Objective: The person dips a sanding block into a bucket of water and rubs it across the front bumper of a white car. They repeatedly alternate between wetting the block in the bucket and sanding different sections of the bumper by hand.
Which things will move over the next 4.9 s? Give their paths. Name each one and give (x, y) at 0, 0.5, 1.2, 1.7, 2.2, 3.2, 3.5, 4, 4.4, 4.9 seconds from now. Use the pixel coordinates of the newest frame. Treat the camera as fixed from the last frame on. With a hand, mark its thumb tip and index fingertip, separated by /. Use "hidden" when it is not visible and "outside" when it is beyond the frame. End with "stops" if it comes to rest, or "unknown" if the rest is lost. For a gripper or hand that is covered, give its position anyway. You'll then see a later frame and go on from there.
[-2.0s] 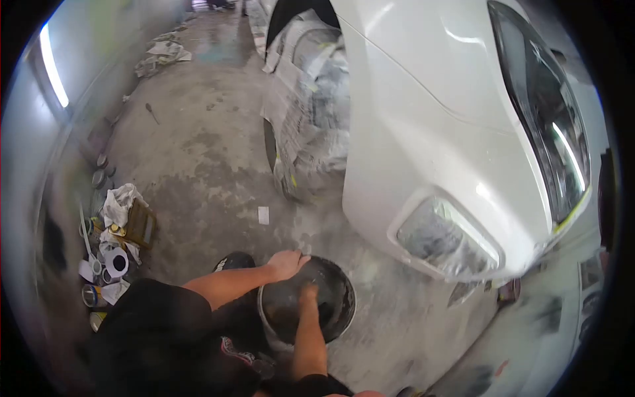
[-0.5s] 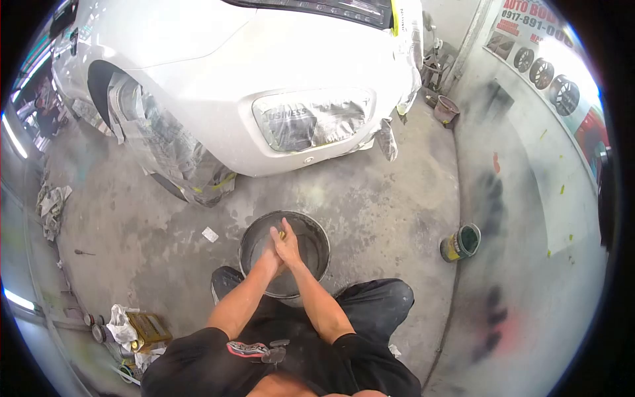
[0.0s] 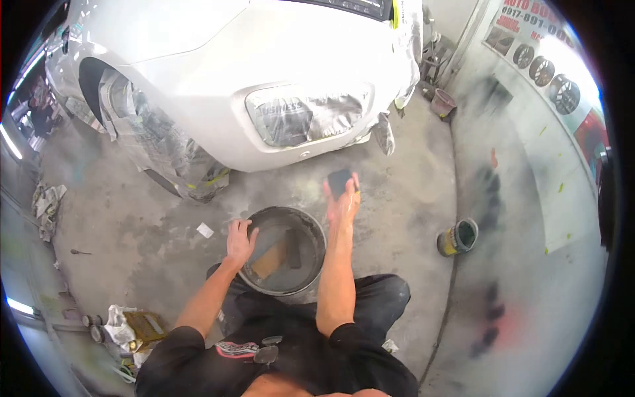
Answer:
dark sanding block with yellow backing: (339, 183) (338, 77) (344, 81) (372, 83) (388, 85) (391, 61) (390, 62) (380, 66) (385, 58) (330, 61)
right hand: (352, 180)/(352, 173) (326, 78)/(343, 65) (322, 95)/(332, 71) (360, 81)/(376, 73) (379, 87)/(391, 77) (383, 62)/(392, 54) (383, 61)/(392, 52) (357, 66)/(374, 55) (374, 54)/(385, 51) (298, 69)/(325, 48)

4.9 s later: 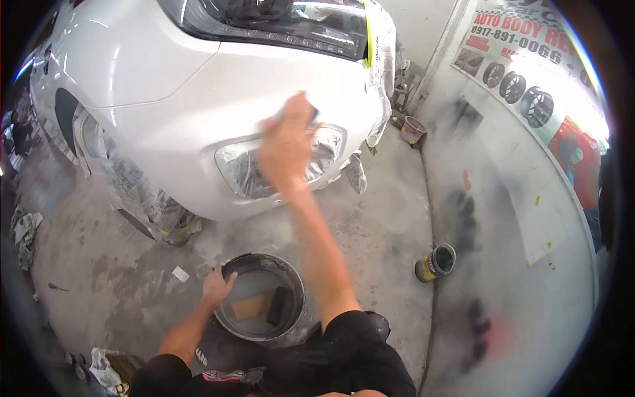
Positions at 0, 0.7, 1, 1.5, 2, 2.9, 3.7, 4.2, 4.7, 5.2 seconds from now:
dark sanding block with yellow backing: (302, 112) (281, 118) (229, 125) (297, 130) (326, 130) (215, 134) (207, 142) (187, 132) (200, 134) (259, 83)
right hand: (269, 122)/(297, 97) (262, 148)/(276, 112) (275, 137)/(292, 109) (277, 151)/(294, 123) (301, 140)/(322, 120) (218, 183)/(198, 145) (206, 191)/(190, 152) (185, 165)/(169, 134) (198, 167)/(185, 132) (223, 101)/(246, 72)

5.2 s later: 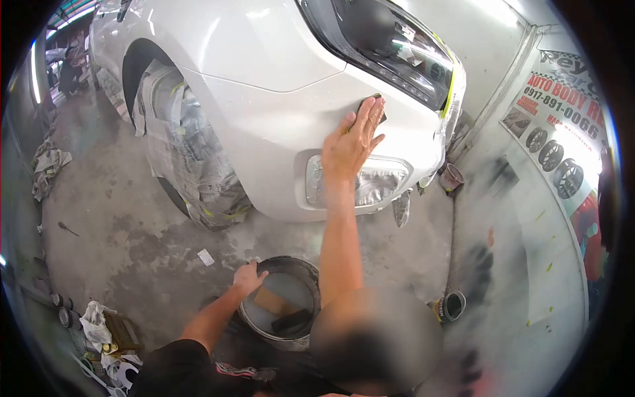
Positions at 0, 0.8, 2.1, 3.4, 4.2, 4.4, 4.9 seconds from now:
dark sanding block with yellow backing: (371, 111) (299, 118) (312, 113) (292, 120) (298, 110) (357, 131) (381, 131)
right hand: (336, 114)/(361, 96) (271, 125)/(305, 96) (287, 126)/(314, 97) (302, 160)/(291, 115) (296, 151)/(291, 103) (345, 164)/(344, 124) (362, 158)/(375, 123)

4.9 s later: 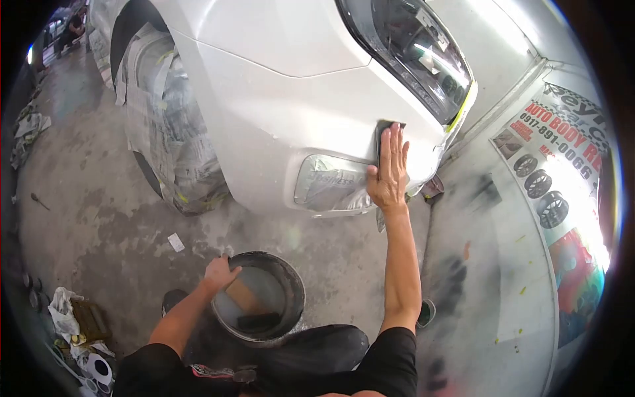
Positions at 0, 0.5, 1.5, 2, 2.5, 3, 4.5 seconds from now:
dark sanding block with yellow backing: (389, 138) (374, 111) (404, 137) (404, 139) (349, 105) (391, 111) (423, 125)
right hand: (363, 162)/(386, 129) (347, 143)/(368, 103) (394, 142)/(408, 132) (389, 139)/(412, 128) (320, 107)/(366, 95) (367, 111)/(406, 107) (421, 117)/(433, 127)

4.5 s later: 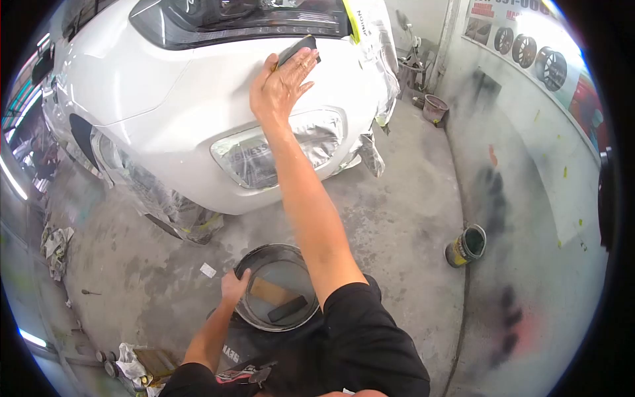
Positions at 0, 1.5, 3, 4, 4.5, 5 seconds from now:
dark sanding block with yellow backing: (299, 55) (214, 105) hidden (280, 259) (273, 73) (309, 63)
left hand: (250, 270)/(236, 272) (248, 269)/(232, 268) (239, 272)/(223, 262) (238, 272)/(233, 273) stops
right hand: (284, 50)/(316, 48) (202, 135)/(224, 96) (270, 272)/(272, 257) (282, 255)/(279, 257) (246, 83)/(278, 57) (285, 64)/(320, 56)

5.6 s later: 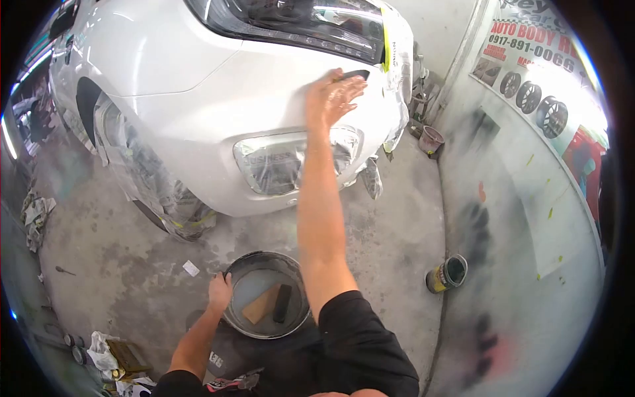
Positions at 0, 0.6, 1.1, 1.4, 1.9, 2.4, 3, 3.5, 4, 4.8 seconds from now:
dark sanding block with yellow backing: (350, 80) (311, 72) (362, 74) (336, 73) (372, 73) (350, 77) (370, 85) (362, 87) (353, 89) (373, 86)
right hand: (336, 70)/(361, 80) (281, 83)/(324, 67) (348, 69)/(374, 74) (317, 72)/(352, 71) (366, 66)/(378, 74) (343, 71)/(365, 74) (364, 79)/(375, 85) unknown

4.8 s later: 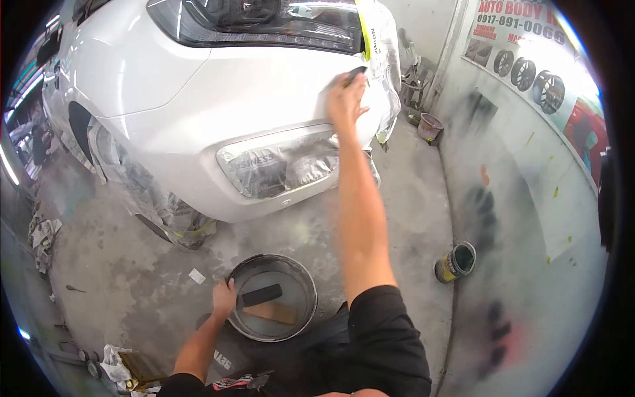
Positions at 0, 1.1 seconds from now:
dark sanding block with yellow backing: (354, 76) (348, 65)
right hand: (344, 73)/(361, 76) (331, 61)/(355, 64)

